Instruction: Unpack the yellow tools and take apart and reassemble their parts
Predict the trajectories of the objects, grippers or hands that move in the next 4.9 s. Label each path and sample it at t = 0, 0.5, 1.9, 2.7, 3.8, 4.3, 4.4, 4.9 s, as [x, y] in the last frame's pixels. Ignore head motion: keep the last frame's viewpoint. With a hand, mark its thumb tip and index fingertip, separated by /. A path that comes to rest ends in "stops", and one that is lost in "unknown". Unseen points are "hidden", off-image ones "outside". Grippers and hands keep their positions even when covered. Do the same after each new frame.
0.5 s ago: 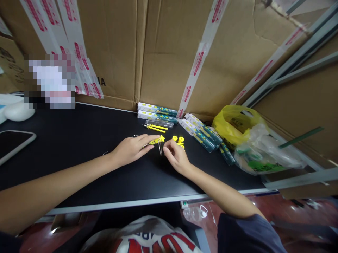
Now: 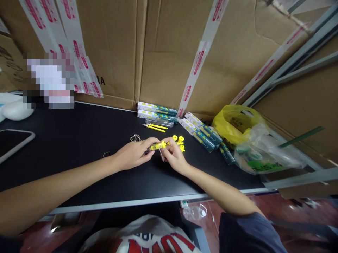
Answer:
yellow rod with spring and hook: [131, 152] [129, 154] [128, 152] [126, 154] [121, 155] [127, 154] stops
clear plastic tube: [151, 148] [150, 149] [148, 149] [148, 149] [146, 157] [150, 160] [150, 159] [149, 157]
yellow end cap: [163, 145] [160, 146] [159, 147] [158, 147] [160, 157] [163, 163] [163, 162] [162, 158]
metal wire clip: [162, 155] [160, 155] [159, 157] [159, 155] [163, 142] [136, 136] stops
left hand: [152, 151]/[158, 143] [155, 150]/[157, 145] [154, 151]/[151, 144] [153, 151]/[152, 146] [152, 159]/[151, 158] [156, 162]/[153, 160] [155, 162]/[153, 160] [156, 160]/[153, 156]
right hand: [161, 147]/[162, 146] [157, 147]/[159, 149] [157, 149]/[155, 147] [155, 146]/[155, 147] [168, 141]/[165, 140] [138, 133]/[137, 133] [137, 133]/[137, 132] [148, 131]/[146, 133]

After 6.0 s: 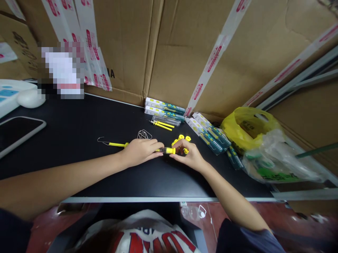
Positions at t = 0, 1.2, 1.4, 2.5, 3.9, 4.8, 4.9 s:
yellow rod with spring and hook: [130, 146] [129, 146] [130, 146] [142, 148] [146, 148] [147, 145] [147, 145]
clear plastic tube: [156, 150] [158, 150] [158, 150] [163, 151] [165, 151] [165, 146] [164, 146]
yellow end cap: [172, 150] [193, 141] [190, 143] [192, 142] stops
small yellow plastic plunger: hidden [158, 150] [158, 150] [164, 151] [170, 152] [169, 146] [170, 147]
left hand: [162, 153]/[162, 147] [161, 153]/[161, 148] [162, 153]/[162, 147] [155, 134]/[155, 142] [158, 155]/[160, 148] [159, 149]/[159, 144] [159, 149]/[160, 145]
right hand: [171, 155]/[173, 149] [191, 144]/[193, 140] [192, 140]/[197, 137] [170, 156]/[172, 151] [169, 156]/[170, 150] [186, 144]/[186, 143] [182, 146]/[180, 146]

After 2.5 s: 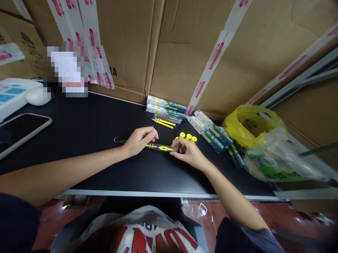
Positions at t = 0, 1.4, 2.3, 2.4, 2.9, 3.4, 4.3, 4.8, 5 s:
yellow rod with spring and hook: [144, 145] [148, 145] [148, 142] [148, 142] [148, 143] stops
clear plastic tube: [165, 148] [167, 148] [166, 143] [166, 143] [166, 144] [167, 143] [173, 140] [179, 142] [181, 139]
small yellow plastic plunger: [165, 148] [171, 149] [171, 144] [171, 144] [171, 144] [175, 143] [177, 140] stops
left hand: [157, 131]/[156, 139] [160, 152]/[161, 145] [160, 146]/[161, 142] [160, 146]/[161, 142] [161, 147]/[161, 142] [162, 148]/[163, 142] [161, 144]/[164, 140] [162, 146]/[165, 140] [163, 147]/[165, 139]
right hand: [171, 153]/[173, 148] [170, 153]/[172, 147] [187, 141]/[187, 141] [183, 144]/[182, 144] [182, 141]/[180, 141] [177, 146]/[176, 140] [187, 141]/[186, 135] [182, 147]/[182, 138] [182, 143]/[182, 136]

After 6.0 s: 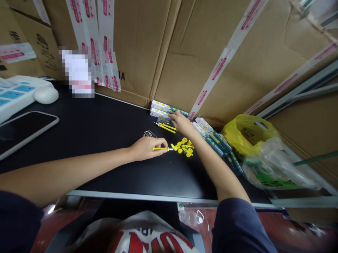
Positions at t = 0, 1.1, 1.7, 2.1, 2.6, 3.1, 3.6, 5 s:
small yellow plastic plunger: [176, 148] [180, 147] [176, 149] [175, 148] [173, 149] [173, 150] [172, 150] [169, 156]
left hand: [166, 150]/[166, 148] [166, 147]/[167, 146] [166, 154]/[168, 144] [167, 150]/[168, 147] [166, 149]/[166, 148] [166, 151]/[166, 150] [166, 153]/[166, 150] [164, 155]/[164, 155]
right hand: [173, 122]/[168, 115] [177, 148]/[171, 144] [172, 151]/[171, 152] [175, 148]/[172, 149] [175, 150]/[173, 147] [172, 152]/[169, 151] [172, 152]/[171, 154] [170, 154]/[171, 159]

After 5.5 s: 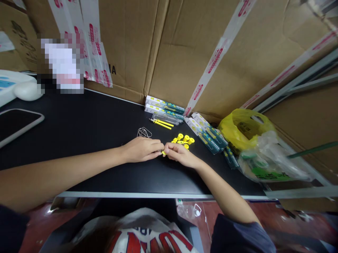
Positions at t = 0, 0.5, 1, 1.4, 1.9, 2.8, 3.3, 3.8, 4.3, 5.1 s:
yellow rod with spring and hook: hidden [150, 148] [151, 148] [151, 149] hidden hidden hidden [152, 148] [156, 148] [162, 151]
small yellow plastic plunger: [164, 153] [164, 149] [163, 148] [163, 149] [162, 149] [173, 137] [179, 140] [178, 140] hidden hidden
left hand: [159, 152]/[159, 152] [158, 148]/[157, 148] [158, 147]/[154, 150] [157, 148]/[154, 150] [157, 148]/[153, 151] [158, 148]/[157, 150] [160, 149]/[162, 146] [153, 149]/[161, 145] [157, 150]/[163, 144] [160, 150]/[167, 155]
right hand: [165, 150]/[166, 156] [162, 153]/[165, 150] [163, 152]/[164, 153] [163, 151]/[165, 154] [162, 151]/[165, 155] [174, 137]/[174, 144] [180, 140]/[183, 143] [176, 139]/[180, 143] [166, 148]/[168, 150] [170, 148]/[169, 137]

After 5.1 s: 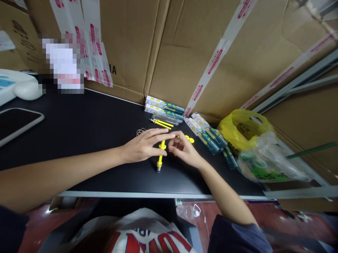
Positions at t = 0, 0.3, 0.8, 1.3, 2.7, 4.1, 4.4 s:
yellow rod with spring and hook: [162, 151] [162, 154] [161, 151] [159, 154] [157, 144] [155, 146] [157, 148]
left hand: [160, 150]/[167, 155] [159, 153]/[166, 160] [162, 155]/[169, 154] [157, 140]/[166, 140] [163, 146]/[165, 143] [159, 148]/[164, 139] [159, 151]/[166, 143]
right hand: [170, 148]/[168, 137] [165, 152]/[166, 153] [167, 151]/[169, 148] [166, 151]/[168, 152] [165, 149]/[167, 143] [164, 150]/[166, 153] [163, 152]/[165, 157]

